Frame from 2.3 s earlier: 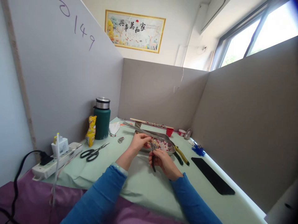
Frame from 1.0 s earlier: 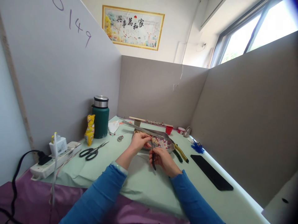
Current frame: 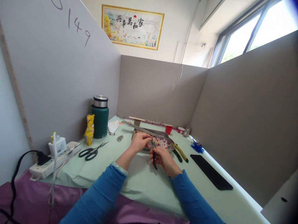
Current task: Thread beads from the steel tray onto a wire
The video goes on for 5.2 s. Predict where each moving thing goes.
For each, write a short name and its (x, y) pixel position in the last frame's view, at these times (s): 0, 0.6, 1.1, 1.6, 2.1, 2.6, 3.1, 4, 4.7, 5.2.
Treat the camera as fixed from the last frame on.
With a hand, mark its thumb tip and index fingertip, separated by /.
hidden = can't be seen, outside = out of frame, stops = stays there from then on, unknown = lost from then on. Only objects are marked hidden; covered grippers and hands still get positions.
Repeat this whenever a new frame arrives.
black-handled pliers: (154, 153) (154, 153) (155, 153) (162, 144) (166, 142) (163, 142) (160, 144) (158, 146) stops
thin wire with beads: (152, 139) (152, 139) (153, 138) (158, 141) (158, 143) (158, 145) (155, 140) stops
left hand: (152, 138)/(153, 139) (152, 138)/(153, 139) (153, 137)/(153, 137) (157, 142)/(158, 141) (155, 139)/(158, 141) (158, 145)/(159, 148) (154, 138)/(156, 139) (152, 141)/(153, 142) stops
right hand: (153, 149)/(151, 153) (154, 149)/(151, 152) (153, 148)/(153, 152) (159, 143)/(158, 145) (163, 142)/(162, 143) (160, 144)/(159, 145) (157, 146)/(156, 147) (155, 147)/(157, 154) stops

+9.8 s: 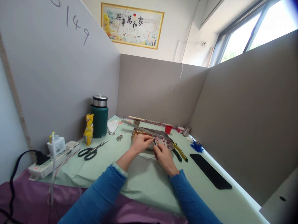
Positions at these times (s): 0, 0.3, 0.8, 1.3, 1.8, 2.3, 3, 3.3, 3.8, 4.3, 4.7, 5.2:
black-handled pliers: (156, 144) (156, 144) (156, 144) (156, 145) (155, 154) (149, 166) stops
thin wire with beads: (154, 139) (153, 138) (153, 138) (153, 138) (145, 133) (155, 140) (158, 143) (158, 141) (152, 139) stops
left hand: (153, 140)/(154, 141) (153, 139)/(154, 142) (153, 139)/(153, 143) (152, 140)/(153, 141) (145, 133)/(147, 134) (155, 140)/(154, 143) (157, 145)/(157, 151) (154, 140)/(154, 145) (149, 131)/(148, 136) (153, 136)/(154, 139) (153, 136)/(154, 136) (151, 133)/(151, 133)
right hand: (155, 146)/(156, 153) (155, 145)/(156, 152) (155, 146)/(156, 153) (155, 147)/(156, 154) (151, 152)/(152, 157) (158, 143)/(156, 142) (161, 141)/(161, 144) (164, 140)/(164, 143) (156, 145)/(157, 147) (153, 145)/(152, 148) stops

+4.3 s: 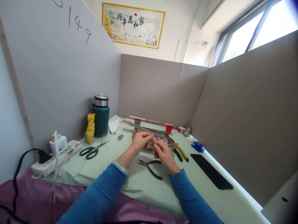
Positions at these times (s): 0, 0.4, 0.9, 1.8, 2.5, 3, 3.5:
left hand: (154, 136)/(155, 139) (154, 136)/(155, 136) (152, 133)/(152, 133) (154, 138)/(154, 138) (153, 136)/(153, 137) (155, 138)/(154, 139) (155, 138)/(157, 138)
right hand: (154, 144)/(153, 147) (154, 145)/(153, 147) (154, 145)/(153, 148) (154, 145)/(151, 148) (155, 143)/(153, 146) (155, 143)/(154, 146) (161, 140)/(160, 144)

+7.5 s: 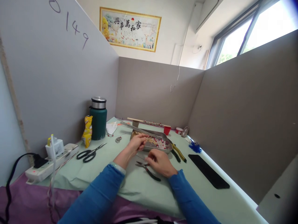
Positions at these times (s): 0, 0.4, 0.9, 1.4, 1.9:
black-handled pliers: (148, 169) (146, 166) (157, 136) (159, 141) (159, 141)
thin wire with beads: (147, 141) (148, 135) (151, 141) (148, 139) (151, 140)
right hand: (147, 157)/(150, 158) (151, 168)/(148, 166) (160, 134)/(158, 135) (155, 140)/(150, 138) (157, 142)/(155, 147)

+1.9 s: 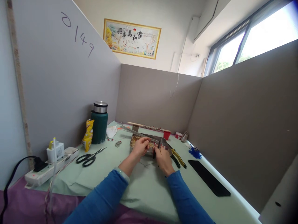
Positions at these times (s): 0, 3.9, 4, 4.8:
black-handled pliers: (159, 146) (158, 172) (158, 172) (159, 147)
right hand: (156, 146)/(154, 152) (181, 190)/(178, 190) (173, 186)/(170, 181) (161, 144)/(158, 146)

